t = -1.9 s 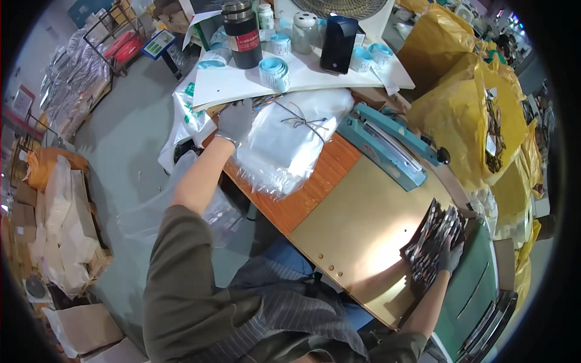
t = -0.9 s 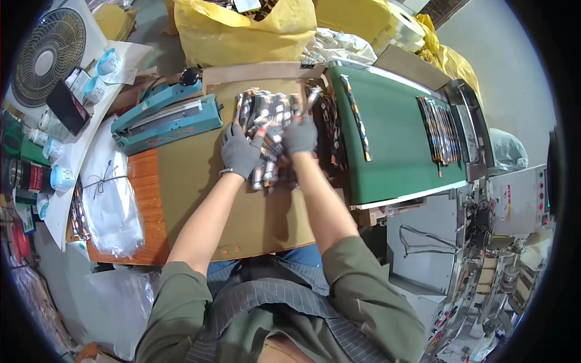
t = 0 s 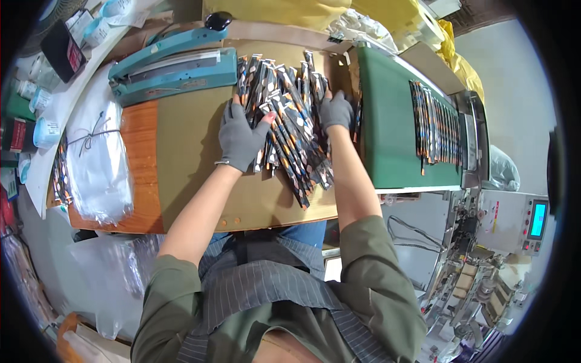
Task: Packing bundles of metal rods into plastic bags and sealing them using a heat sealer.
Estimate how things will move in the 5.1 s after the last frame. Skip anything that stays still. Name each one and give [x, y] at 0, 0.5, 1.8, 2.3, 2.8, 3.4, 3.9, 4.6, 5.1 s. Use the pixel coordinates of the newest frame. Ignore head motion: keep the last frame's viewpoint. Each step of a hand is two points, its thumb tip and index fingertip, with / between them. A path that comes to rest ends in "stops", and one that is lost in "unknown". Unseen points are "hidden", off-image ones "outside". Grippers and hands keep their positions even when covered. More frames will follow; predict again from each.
bundle of patterned wrapped rods: [286, 123] [286, 133] [209, 169] [233, 255] [225, 260] [231, 273] [200, 201] [177, 166] [177, 164]
bundle of patterned wrapped rods: hidden hidden [323, 108] [323, 108] [323, 108] [323, 108] [323, 108] [261, 110] [262, 113]
small clear plastic bag: hidden hidden hidden hidden [96, 176] [162, 200] [186, 170] [165, 144] [165, 143]
left hand: [271, 115]/[233, 97] [281, 119]/[239, 97] [207, 227]/[176, 131] [206, 225]/[209, 215] [62, 173]/[73, 170] [203, 234]/[200, 221] [192, 214]/[180, 230] [169, 172]/[157, 188] [293, 179]/[300, 175]
right hand: [327, 93]/[336, 99] [365, 123]/[357, 123] [195, 227]/[210, 104] [208, 210]/[207, 206] [197, 216]/[183, 204] [186, 213]/[176, 182] [249, 191]/[259, 176] [287, 89]/[295, 100] [357, 213]/[363, 204]

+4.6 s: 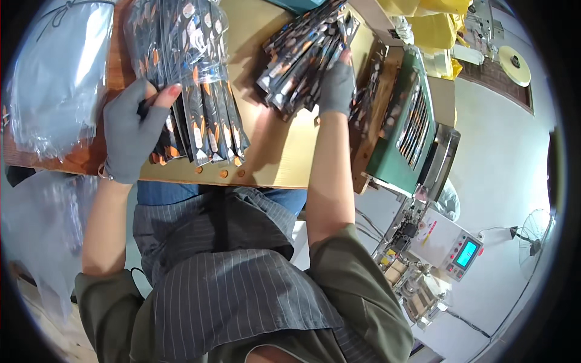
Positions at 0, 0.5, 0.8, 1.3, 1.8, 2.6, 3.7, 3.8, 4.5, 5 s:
bundle of patterned wrapped rods: [189, 82] [195, 79] [195, 79] [195, 79] [195, 79] [199, 81] [294, 144] [278, 189] [220, 91] [192, 38]
bundle of patterned wrapped rods: [304, 56] [310, 61] [310, 61] [310, 61] [316, 57] [318, 70] stops
small clear plastic bag: [180, 45] [188, 43] [188, 43] [188, 43] [188, 43] [187, 50] [282, 131] [273, 165] [226, 77] [194, 31]
left hand: [175, 88]/[146, 108] [351, 155]/[351, 151] [352, 129]/[351, 129] [348, 113]/[347, 116] [337, 103]/[336, 103] [190, 100]/[179, 93] [324, 86]/outside [212, 125]/[192, 27] [254, 65]/[239, 50] outside
right hand: [344, 52]/[334, 63] [348, 192]/[352, 185] [358, 184]/[359, 175] [342, 138]/[354, 134] [345, 173]/[344, 162] [254, 150]/[257, 122] [404, 104]/[404, 104] [414, 126]/[414, 122] outside outside

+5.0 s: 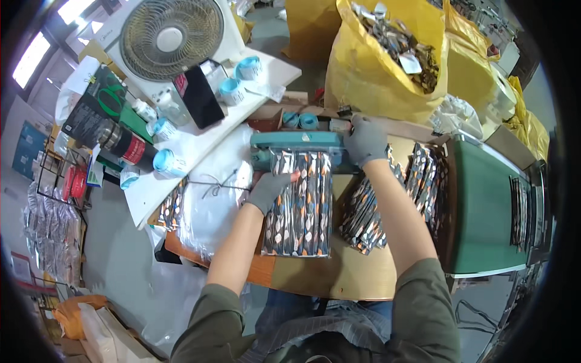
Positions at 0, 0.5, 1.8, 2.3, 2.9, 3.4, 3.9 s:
bundle of patterned wrapped rods: [386, 200] [386, 200] [374, 238] [363, 283] [345, 331] [345, 321] [337, 313]
small clear plastic bag: [299, 200] [292, 197] [293, 214] stops
single patterned wrapped rod: hidden hidden [390, 277] [408, 163] [294, 185] hidden hidden
left hand: [297, 172]/[297, 175] [281, 171]/[280, 171] [371, 267]/[368, 205] [369, 265]/[377, 245] [307, 142]/[324, 158] [326, 301]/[325, 301] [210, 200]/[212, 205]
right hand: [349, 124]/[355, 124] [359, 134]/[372, 128] [382, 270]/[400, 195] [373, 252]/[380, 208] [351, 292]/[343, 281] [357, 288]/[338, 262] [345, 272]/[330, 246]

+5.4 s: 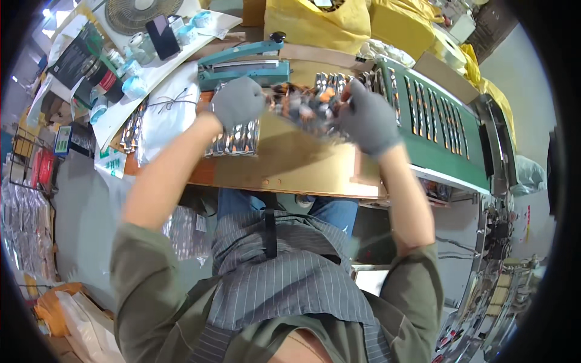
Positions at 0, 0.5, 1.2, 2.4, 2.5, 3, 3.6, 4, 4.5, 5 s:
bundle of patterned wrapped rods: [307, 111] [304, 113] [261, 124] [218, 119] [217, 119] [216, 113] stops
bundle of patterned wrapped rods: [347, 89] [347, 89] [347, 89] [334, 90] [337, 96] [328, 103] [300, 88] [272, 183] [275, 188] [291, 191]
small clear plastic bag: [307, 115] [304, 113] [261, 119] [218, 119] [217, 119] [216, 113] stops
small clear plastic bag: hidden hidden hidden hidden hidden hidden hidden hidden [175, 120] [263, 107]
left hand: [271, 90]/[265, 91] [277, 75]/[280, 75] [257, 107]/[254, 99] [213, 87]/[204, 82] [211, 85]/[198, 77] [314, 88]/[317, 102] [305, 134]/[300, 97] [235, 161]/[237, 153] [156, 103]/[156, 96] [254, 114]/[251, 117]
right hand: [346, 104]/[350, 99] [355, 88]/[354, 83] [287, 45]/[297, 48] [331, 80]/[362, 66] [344, 88]/[376, 75] [319, 93]/[329, 101] [294, 117]/[313, 69] [266, 143]/[258, 146] [257, 133]/[247, 128] [276, 135]/[263, 123]

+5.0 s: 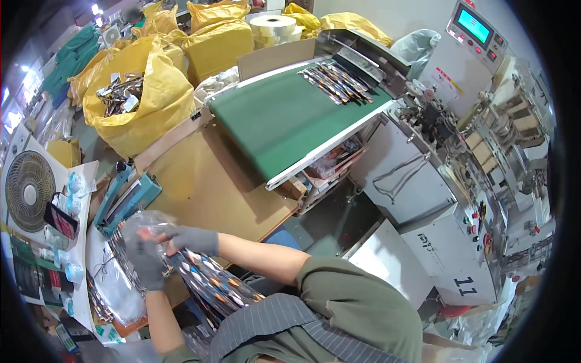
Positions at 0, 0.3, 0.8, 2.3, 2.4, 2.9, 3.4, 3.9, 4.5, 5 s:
bundle of patterned wrapped rods: [209, 280] [209, 276] [156, 244] [155, 239] [154, 230] [151, 223] [148, 221] [163, 230] [116, 354] outside
small clear plastic bag: [150, 231] [180, 248] [157, 249] [153, 235] [154, 227] [151, 221] [148, 220] [163, 229] [117, 354] outside
left hand: [148, 243]/[150, 245] [185, 279]/[193, 285] [143, 228]/[140, 223] [147, 219]/[151, 220] [148, 213]/[152, 217] [145, 206]/[150, 207] [138, 204]/[144, 210] [142, 255]/[123, 259] outside outside
right hand: [171, 247]/[159, 244] [207, 258]/[192, 266] [176, 211]/[176, 203] [122, 161]/[130, 158] [114, 167]/[121, 162] [147, 159]/[153, 157] [146, 176]/[155, 154] [187, 239]/[183, 227] [117, 325]/[121, 329] [178, 356]/[172, 362]

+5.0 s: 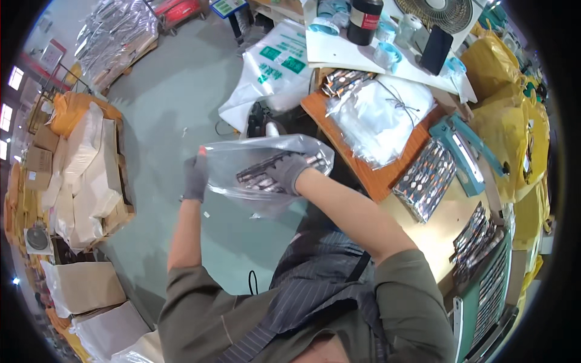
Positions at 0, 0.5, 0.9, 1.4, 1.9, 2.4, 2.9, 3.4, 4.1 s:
bundle of patterned wrapped rods: [272, 172] [272, 155] [272, 155] hidden hidden hidden hidden hidden hidden
bundle of patterned wrapped rods: [476, 243] [476, 243] [476, 243] [476, 243] [476, 243] [467, 230] [452, 225] [445, 222] [450, 258]
small clear plastic bag: [272, 172] [272, 155] [272, 155] hidden hidden hidden hidden hidden hidden
small clear plastic bag: hidden hidden [370, 123] [411, 206] [420, 178] [437, 190] [433, 188] [433, 188] hidden
large translucent plastic sack: [265, 172] [342, 200] [342, 200] [342, 200] [342, 200] [342, 200] [342, 200] [342, 200] hidden
left hand: [203, 148]/[204, 168] [228, 100]/[226, 101] [384, 124]/[378, 118] [431, 229]/[428, 223] [460, 194]/[460, 180] [470, 222]/[464, 201] [474, 225]/[457, 214] [464, 227]/[456, 219] [446, 263]/[455, 251]
right hand: [289, 178]/[275, 165] [390, 167]/[406, 123] [409, 298]/[415, 286] [429, 242]/[424, 235] [491, 267]/[495, 265] [474, 228]/[486, 241] [472, 230]/[470, 229] [465, 221]/[459, 215] [471, 255]/[485, 234]

